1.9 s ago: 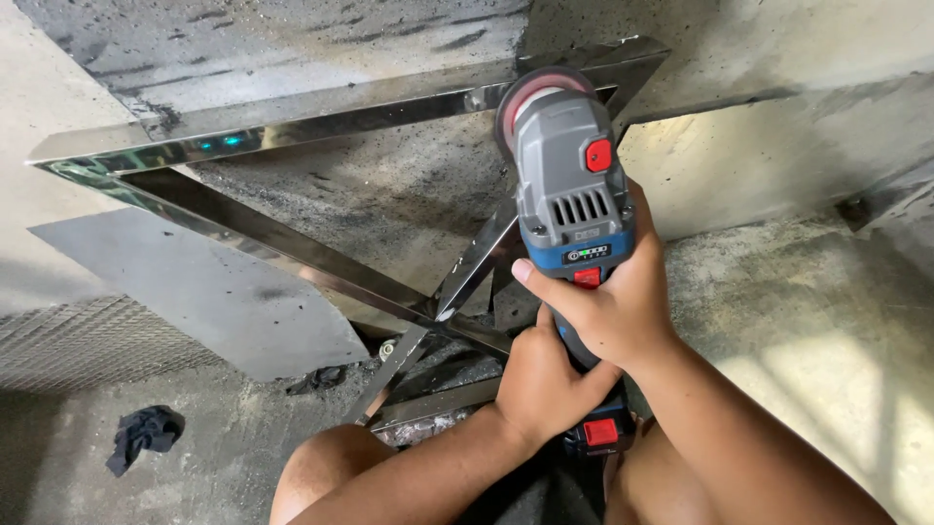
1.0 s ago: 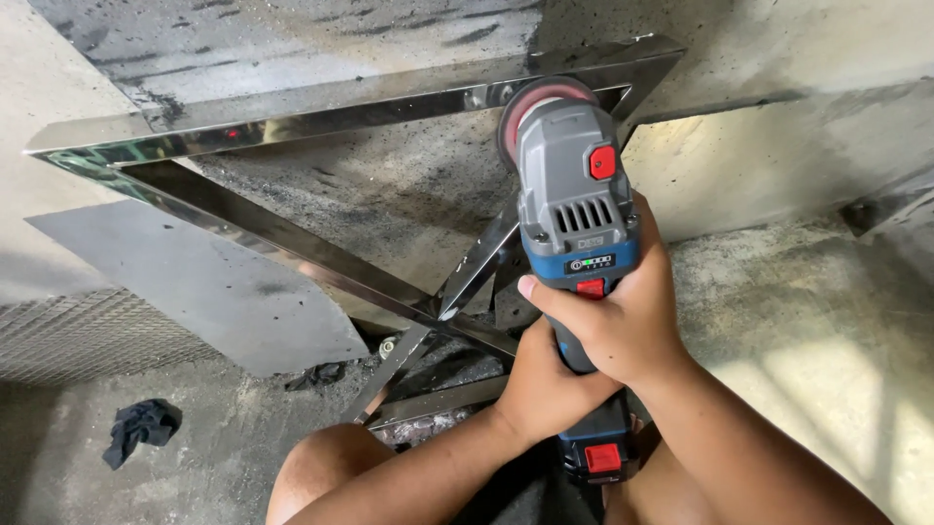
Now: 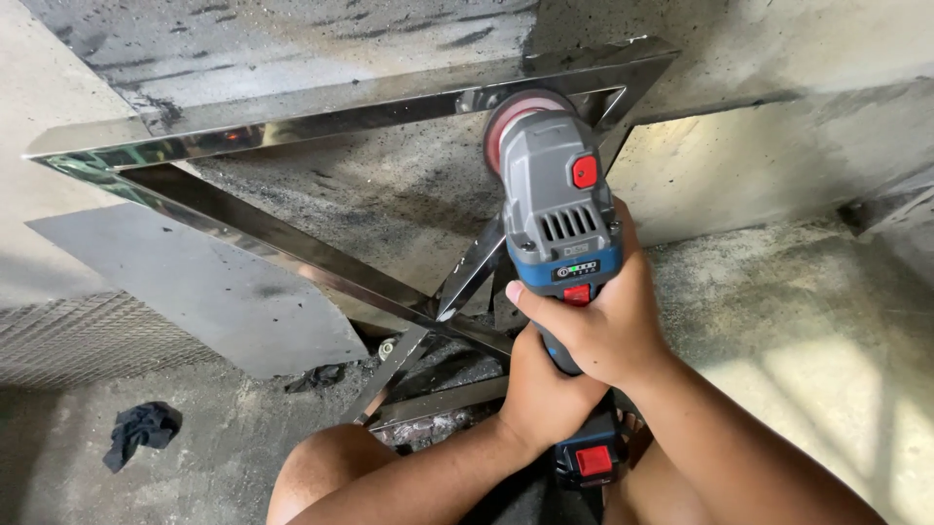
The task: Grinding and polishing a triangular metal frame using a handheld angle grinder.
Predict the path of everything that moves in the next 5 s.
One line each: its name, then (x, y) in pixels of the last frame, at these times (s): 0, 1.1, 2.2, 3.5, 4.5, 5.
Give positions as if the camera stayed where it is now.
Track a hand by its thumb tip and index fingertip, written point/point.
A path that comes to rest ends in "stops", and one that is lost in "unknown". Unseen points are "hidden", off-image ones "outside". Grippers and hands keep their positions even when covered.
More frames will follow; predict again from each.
gray and blue cordless angle grinder: (568, 260) (534, 269) (559, 260) (548, 266) (553, 266) (559, 250)
right hand: (517, 285)/(566, 207) (485, 300)/(527, 200) (504, 282)/(557, 205) (499, 292)/(546, 209) (502, 291)/(553, 206) (503, 270)/(558, 197)

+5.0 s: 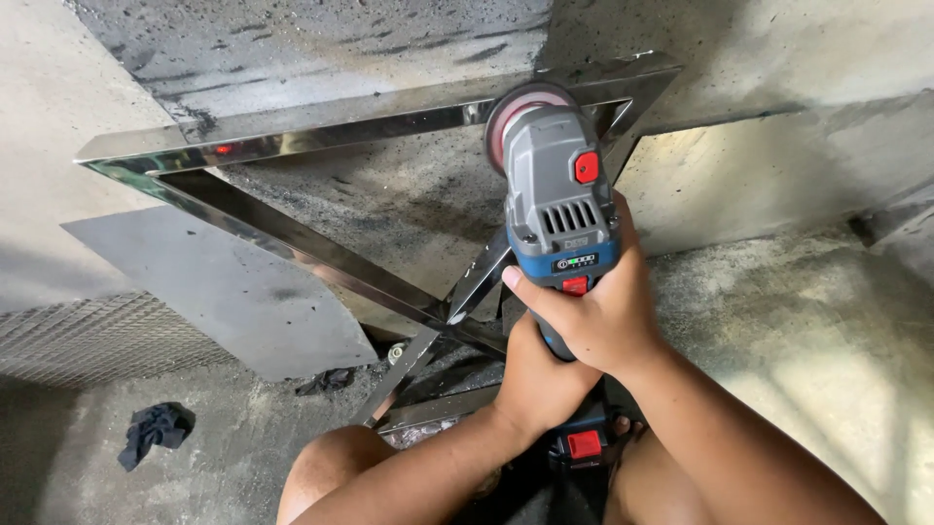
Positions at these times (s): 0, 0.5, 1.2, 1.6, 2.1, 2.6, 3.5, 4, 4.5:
gray and blue cordless angle grinder: (568, 254) (580, 254) (566, 266) (569, 253) (556, 271) (570, 252) (575, 260) (568, 258) (586, 256)
left hand: (605, 340)/(596, 308) (610, 347)/(597, 313) (608, 346)/(598, 304) (605, 339)/(595, 298) (604, 348)/(598, 309) (605, 336)/(595, 293) (606, 345)/(597, 309) (607, 336)/(598, 289) (610, 350)/(595, 311)
right hand: (514, 271)/(567, 202) (523, 269)/(581, 200) (516, 284)/(567, 208) (514, 271)/(567, 199) (507, 295)/(551, 208) (513, 270)/(567, 203) (519, 279)/(572, 206) (514, 279)/(562, 207) (529, 268)/(577, 209)

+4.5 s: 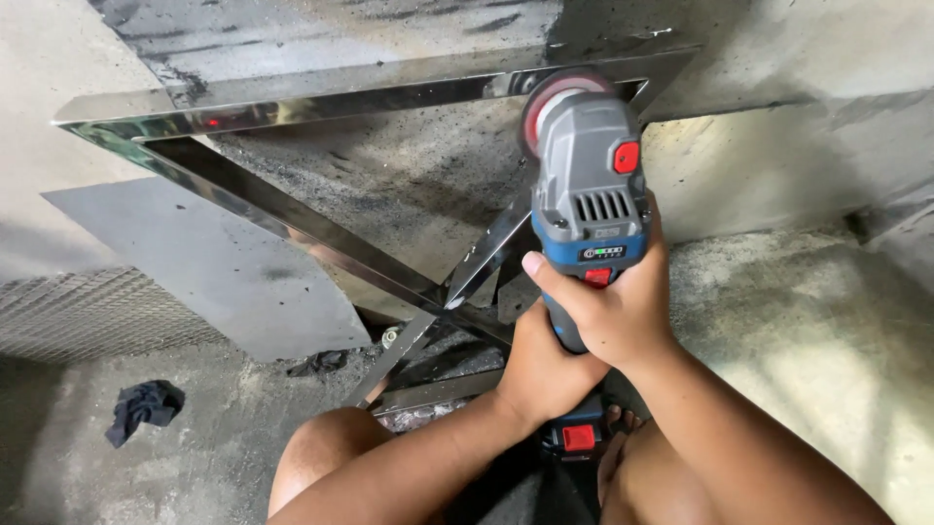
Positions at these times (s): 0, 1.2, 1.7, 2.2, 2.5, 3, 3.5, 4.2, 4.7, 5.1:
gray and blue cordless angle grinder: (594, 244) (591, 243) (591, 243) (586, 247) (582, 245) (647, 223) (619, 221) (629, 224) (629, 227) (624, 231)
left hand: (613, 341)/(599, 301) (611, 330)/(606, 298) (610, 337)/(602, 312) (608, 338)/(600, 301) (608, 337)/(599, 310) (638, 331)/(623, 310) (634, 314)/(619, 303) (627, 323)/(610, 297) (619, 326)/(601, 306) (621, 330)/(597, 310)
right hand: (535, 254)/(587, 195) (544, 250)/(615, 181) (545, 253)/(616, 186) (536, 257)/(611, 185) (532, 260)/(596, 186) (596, 230)/(672, 166) (577, 232)/(662, 153) (582, 226)/(649, 172) (573, 228)/(639, 176) (563, 235)/(584, 219)

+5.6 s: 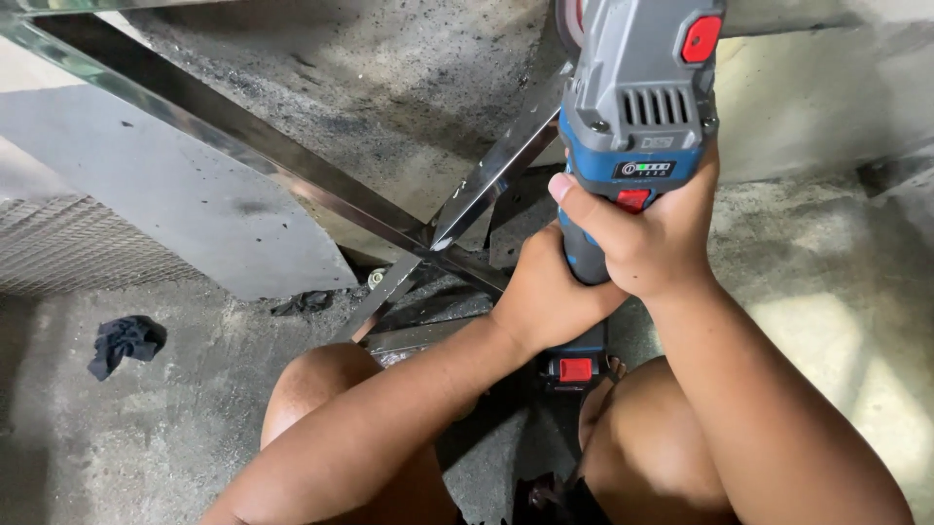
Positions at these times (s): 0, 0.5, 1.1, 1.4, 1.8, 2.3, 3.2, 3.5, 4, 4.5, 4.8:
gray and blue cordless angle grinder: (633, 165) (618, 171) (611, 178) (604, 186) (628, 174) (601, 184) (596, 183) (580, 186) (585, 183) (579, 185) (561, 179)
left hand: (631, 274)/(609, 255) (628, 276)/(606, 242) (629, 279)/(608, 249) (628, 284)/(614, 252) (633, 282)/(616, 258) (624, 279)/(614, 236) (620, 277)/(615, 239) (618, 275)/(610, 229) (618, 277)/(613, 234) (616, 279)/(610, 233) (605, 275)/(595, 234)
right hand: (563, 170)/(603, 141) (547, 183)/(594, 127) (546, 192)/(597, 108) (540, 203)/(597, 110) (559, 187)/(607, 119) (537, 201)/(603, 101) (539, 197)/(615, 106) (530, 211)/(598, 96) (532, 204)/(605, 94) (525, 208)/(601, 97) (505, 204)/(576, 92)

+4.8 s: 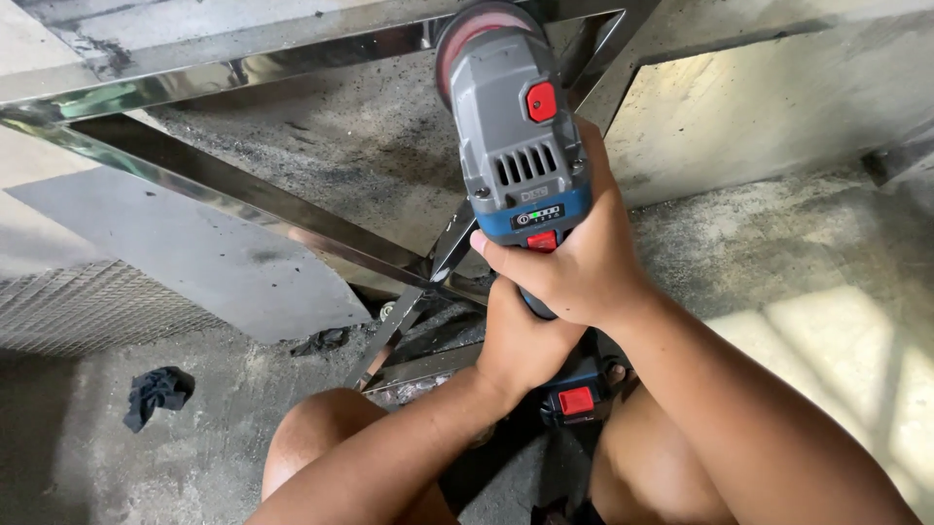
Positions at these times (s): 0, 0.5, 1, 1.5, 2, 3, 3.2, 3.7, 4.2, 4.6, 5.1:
gray and blue cordless angle grinder: (534, 209) (538, 200) (542, 196) (539, 214) (614, 192) (727, 132) (746, 135) (717, 153) (720, 147) (690, 149) (661, 156)
left hand: (589, 292)/(577, 255) (583, 288)/(575, 248) (587, 287)/(575, 254) (583, 296)/(576, 260) (612, 298)/(585, 273) (707, 292)/(665, 236) (705, 289)/(660, 225) (673, 280)/(642, 225) (671, 274)/(650, 223) (669, 268)/(643, 226) (663, 263)/(628, 222)
right hand: (482, 237)/(532, 133) (483, 229)/(536, 127) (485, 222)/(539, 115) (486, 240)/(537, 137) (546, 199)/(569, 175) (639, 141)/(725, 69) (661, 140)/(699, 104) (635, 150)/(706, 106) (642, 145)/(721, 101) (617, 154)/(701, 98) (588, 168)/(668, 99)

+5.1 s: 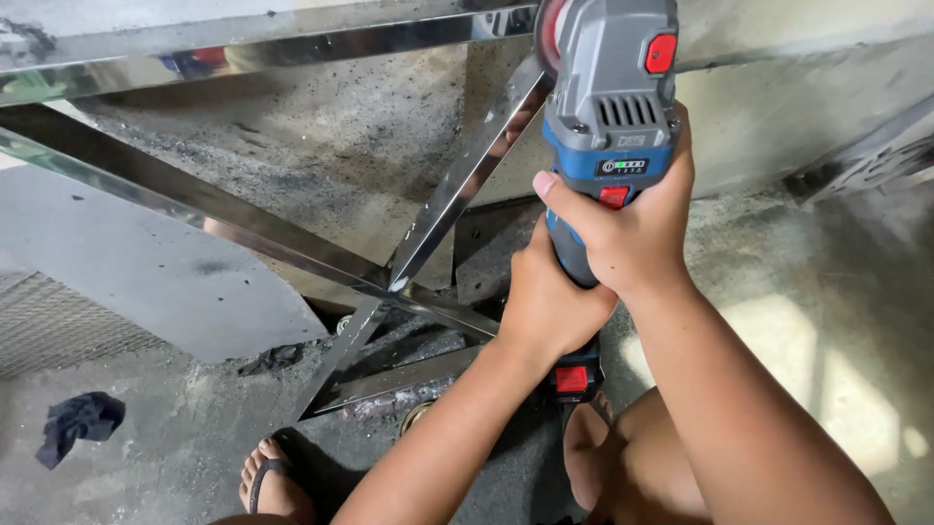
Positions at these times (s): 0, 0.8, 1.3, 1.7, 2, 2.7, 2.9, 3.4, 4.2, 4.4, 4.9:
gray and blue cordless angle grinder: (611, 166) (617, 167) (603, 170) (592, 174) (594, 178) (589, 183) (607, 175) (579, 191) (561, 187) (562, 185) (547, 175)
left hand: (615, 268)/(583, 230) (598, 275)/(584, 236) (599, 270)/(579, 230) (598, 270)/(574, 223) (599, 271)/(572, 221) (600, 274)/(575, 235) (603, 280)/(582, 241) (602, 277)/(579, 233) (579, 284)/(554, 245) (580, 283)/(557, 245) (584, 265)/(551, 248)
right hand: (544, 176)/(616, 112) (552, 166)/(619, 121) (540, 179)/(605, 113) (533, 183)/(601, 115) (535, 188)/(597, 123) (531, 193)/(596, 125) (543, 184)/(617, 127) (521, 208)/(584, 128) (495, 200)/(556, 135) (495, 200)/(554, 138) (485, 205)/(551, 112)

